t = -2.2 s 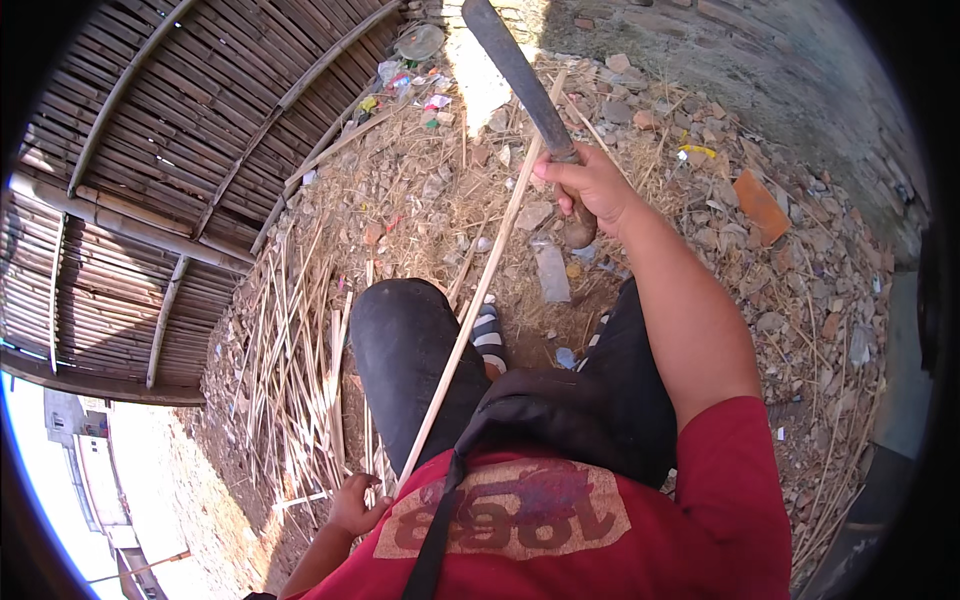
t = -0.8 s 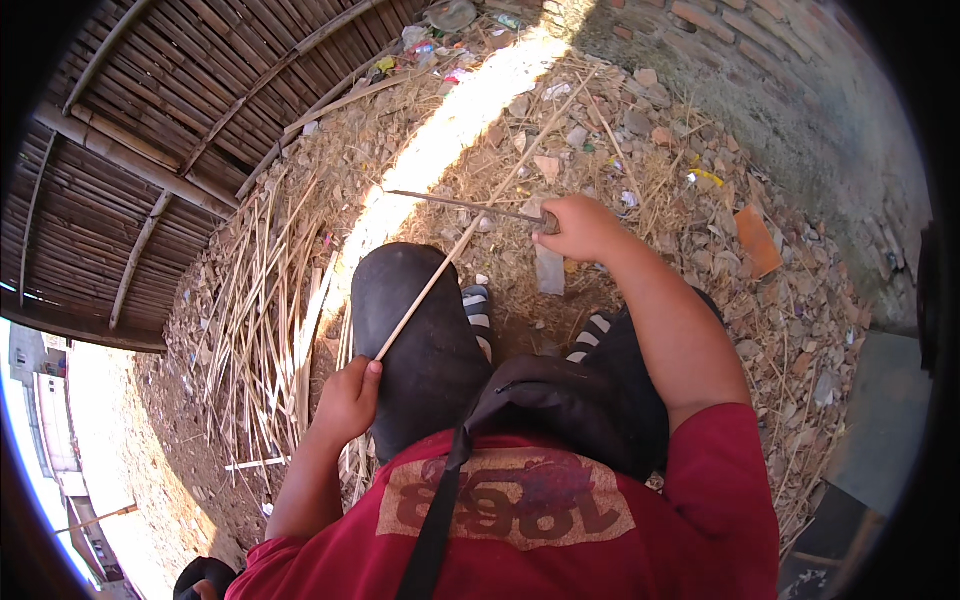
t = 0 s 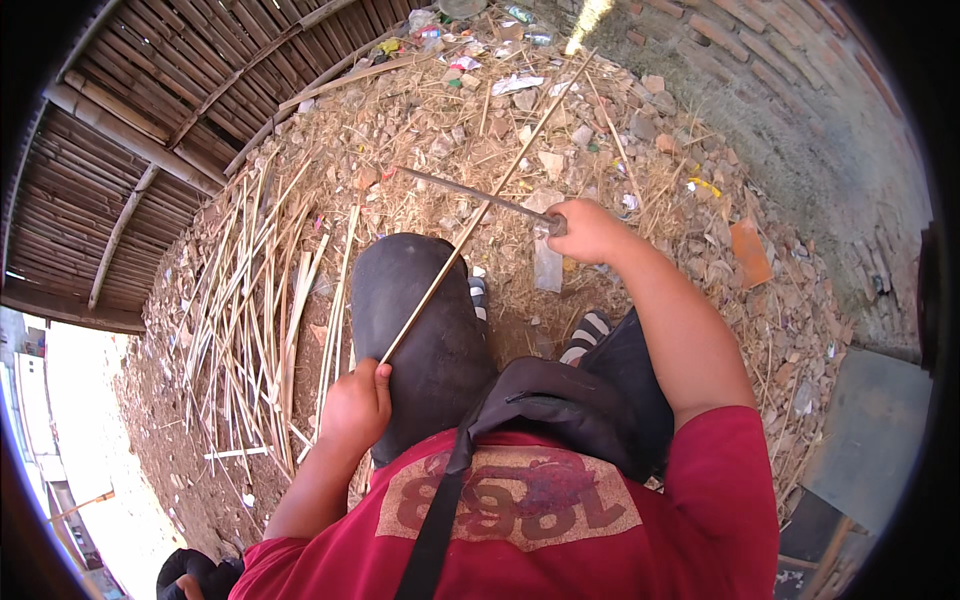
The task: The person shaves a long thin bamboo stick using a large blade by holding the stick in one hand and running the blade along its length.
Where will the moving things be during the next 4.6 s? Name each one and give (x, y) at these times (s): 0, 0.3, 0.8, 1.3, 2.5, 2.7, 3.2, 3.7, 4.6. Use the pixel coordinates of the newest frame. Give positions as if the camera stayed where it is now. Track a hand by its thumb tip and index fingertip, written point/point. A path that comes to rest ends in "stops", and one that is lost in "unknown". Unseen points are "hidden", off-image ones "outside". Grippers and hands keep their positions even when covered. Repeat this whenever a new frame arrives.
long thin bamboo stick: (461, 244) (465, 244) (467, 241) (495, 248) (489, 234) (483, 236) (487, 232) (486, 228) (495, 227)
large machete blade: (486, 196) (526, 149) (530, 143) (513, 156) (519, 166) (475, 223) (455, 248) (471, 216) (463, 241)
left hand: (385, 366)/(374, 379) (380, 364)/(368, 373) (374, 369)/(361, 380) (380, 368)/(364, 375) (375, 351)/(362, 366) (375, 353)/(362, 367) (372, 347)/(361, 366) (373, 348)/(361, 365) (377, 356)/(365, 369)
right hand: (552, 241)/(550, 217) (572, 210)/(574, 194) (574, 209)/(580, 199) (575, 221)/(577, 201) (569, 229)/(576, 214) (555, 251)/(559, 231) (540, 259)/(549, 239) (553, 250)/(552, 234) (551, 254)/(556, 240)

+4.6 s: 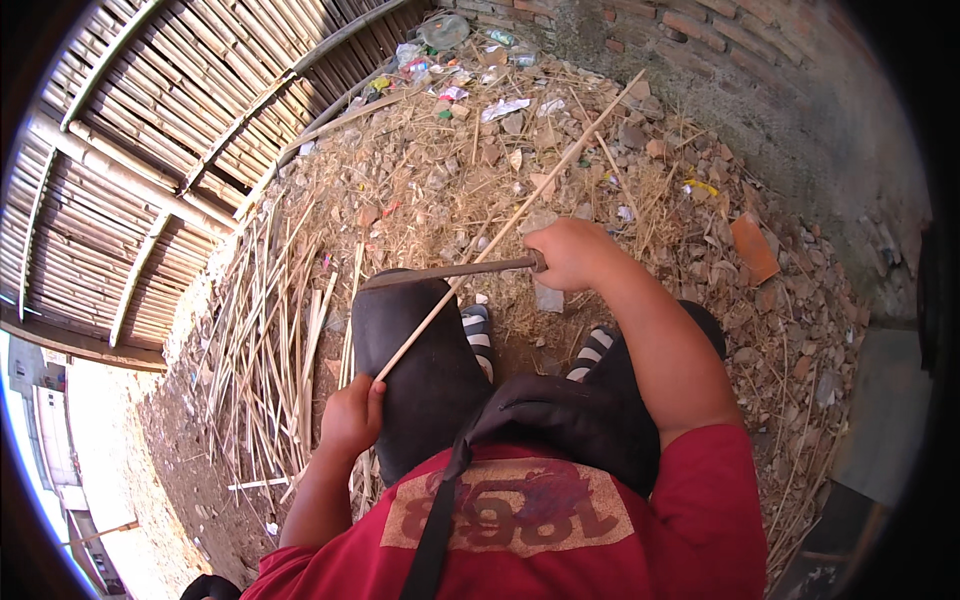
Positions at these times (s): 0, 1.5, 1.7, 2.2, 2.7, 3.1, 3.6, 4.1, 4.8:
long thin bamboo stick: (483, 255) (469, 236) (482, 251) (473, 258) (466, 234) (466, 234) (471, 237) (481, 245) (461, 229)
large machete blade: (453, 271) (463, 240) (463, 273) (539, 160) (510, 174) (494, 186) (500, 183) (548, 148) (472, 229)
left hand: (378, 385)/(368, 398) (373, 365)/(363, 379) (374, 376)/(363, 389) (377, 373)/(365, 385) (371, 367)/(362, 380) (373, 372)/(363, 380) (365, 361)/(358, 378) (364, 361)/(356, 377) (373, 367)/(361, 377)
right hand: (539, 277)/(544, 262) (543, 270)/(545, 256) (553, 267)/(553, 255) (570, 224)/(576, 210) (567, 224)/(570, 212) (563, 231)/(564, 219) (562, 232)/(564, 221) (592, 210)/(596, 201) (555, 255)/(547, 228)

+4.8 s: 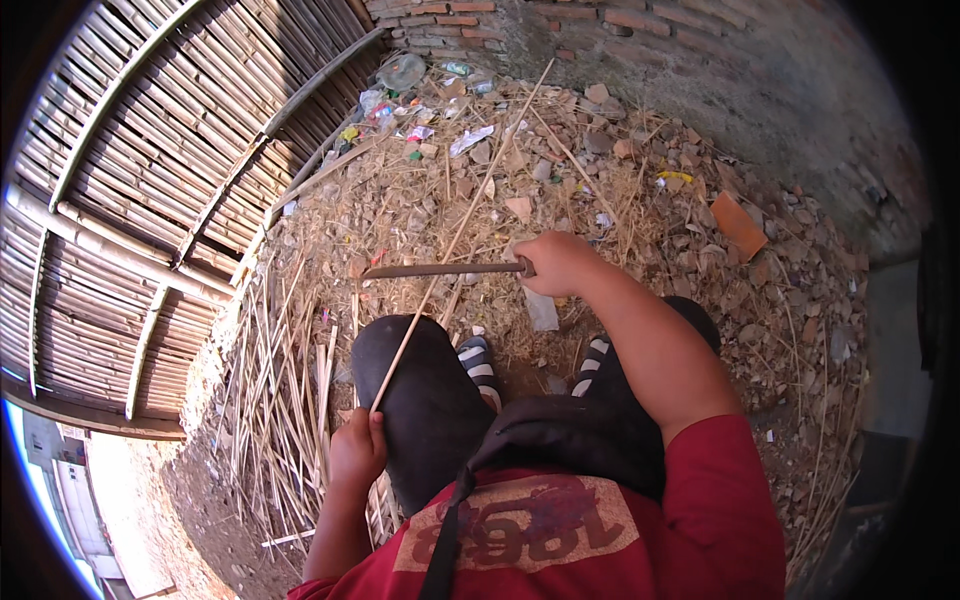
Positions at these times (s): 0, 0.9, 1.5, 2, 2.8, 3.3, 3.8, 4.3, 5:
long thin bamboo stick: (439, 270) (446, 282) (443, 284) (439, 281) (444, 294) (448, 294) (457, 296) (445, 289) (443, 289)
large machete blade: (450, 268) (463, 257) (455, 258) (453, 242) (471, 228) (487, 212) (510, 190) (468, 241) (446, 257)
left hand: (378, 414)/(369, 425) (372, 424)/(364, 431) (362, 426)/(361, 442) (368, 424)/(366, 442) (365, 417)/(362, 431) stops
right hand: (534, 279)/(522, 254) (545, 269)/(541, 257) (533, 273)/(540, 258) (525, 273)/(528, 258) (534, 267)/(534, 252) (543, 251)/(545, 235) (557, 247)/(561, 233) (533, 275)/(534, 259) (524, 283)/(525, 268)

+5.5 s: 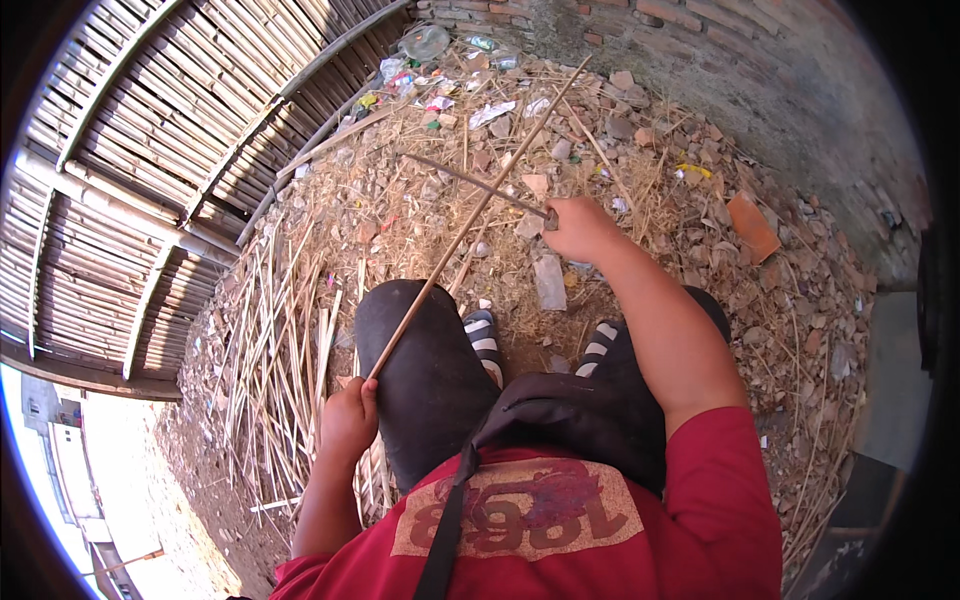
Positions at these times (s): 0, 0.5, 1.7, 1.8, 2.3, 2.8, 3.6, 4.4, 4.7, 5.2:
long thin bamboo stick: (449, 252) (467, 261) (458, 265) (460, 266) (450, 259) (449, 256) (462, 252) (464, 264) (461, 262) (468, 271)
large machete blade: (483, 186) (525, 153) (488, 197) (470, 222) (481, 200) (453, 239) (443, 263) (446, 261) (432, 274) (444, 253)
right hand: (549, 236)/(552, 221) (566, 222)/(572, 208) (546, 246)/(553, 235) (540, 258)/(543, 244) (543, 249)/(549, 235) (529, 260)/(535, 248) (532, 270)/(530, 260) (521, 280)/(524, 265) (522, 286)/(515, 267) (525, 274)/(528, 257)

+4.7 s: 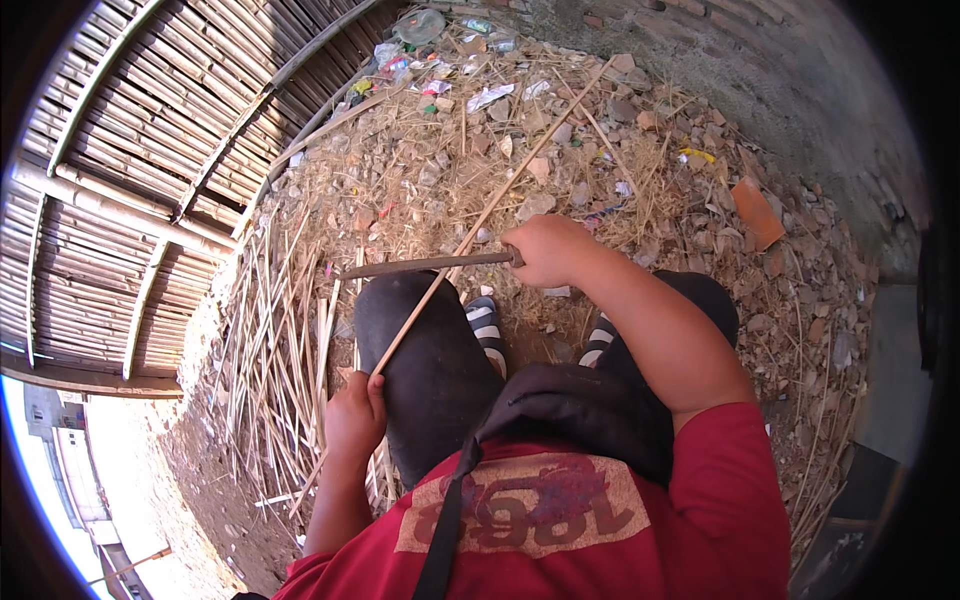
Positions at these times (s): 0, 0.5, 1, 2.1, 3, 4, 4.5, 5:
long thin bamboo stick: (462, 249) (469, 258) (470, 247) (460, 249) (460, 232) (452, 237) (444, 242) (437, 236)
large machete blade: (432, 262) (444, 240) (455, 230) (494, 169) (491, 167) (459, 207) (463, 200) (475, 174)
left hand: (377, 377)/(367, 392) (376, 377)/(363, 389) (376, 373)/(365, 389) (363, 364)/(353, 382) (365, 363)/(358, 381) (364, 383)/(358, 400) (360, 382)/(354, 396) (353, 382)/(350, 397)
right hand: (526, 273)/(519, 254) (529, 260)/(532, 243) (534, 254)/(532, 237) (554, 227)/(557, 214) (556, 218)/(559, 207) (540, 242)/(541, 222) (544, 236)/(543, 217) (544, 224)/(548, 211)

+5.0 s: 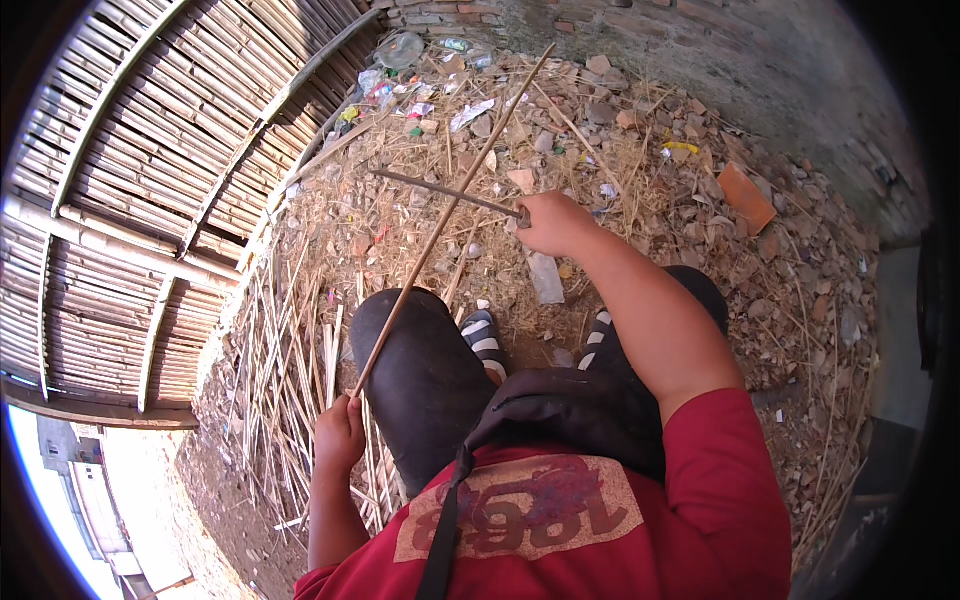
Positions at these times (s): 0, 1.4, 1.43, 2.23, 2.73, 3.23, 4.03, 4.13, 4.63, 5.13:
long thin bamboo stick: (425, 255) (433, 256) (439, 260) (446, 270) (447, 273) (451, 261) (439, 256) (436, 257) (441, 269) (447, 270)
large machete blade: (453, 192) (431, 244) (430, 251) (499, 167) (490, 179) (480, 179) (454, 218) (462, 194) (453, 216) (452, 216)
right hand: (523, 233)/(528, 220) (518, 250)/(514, 231) (518, 249)/(514, 229) (545, 222)/(546, 210) (540, 230)/(544, 216) (537, 230)/(542, 217) (533, 243)/(535, 231) (532, 234)/(534, 222) (529, 246)/(531, 233) (530, 247)/(530, 233)

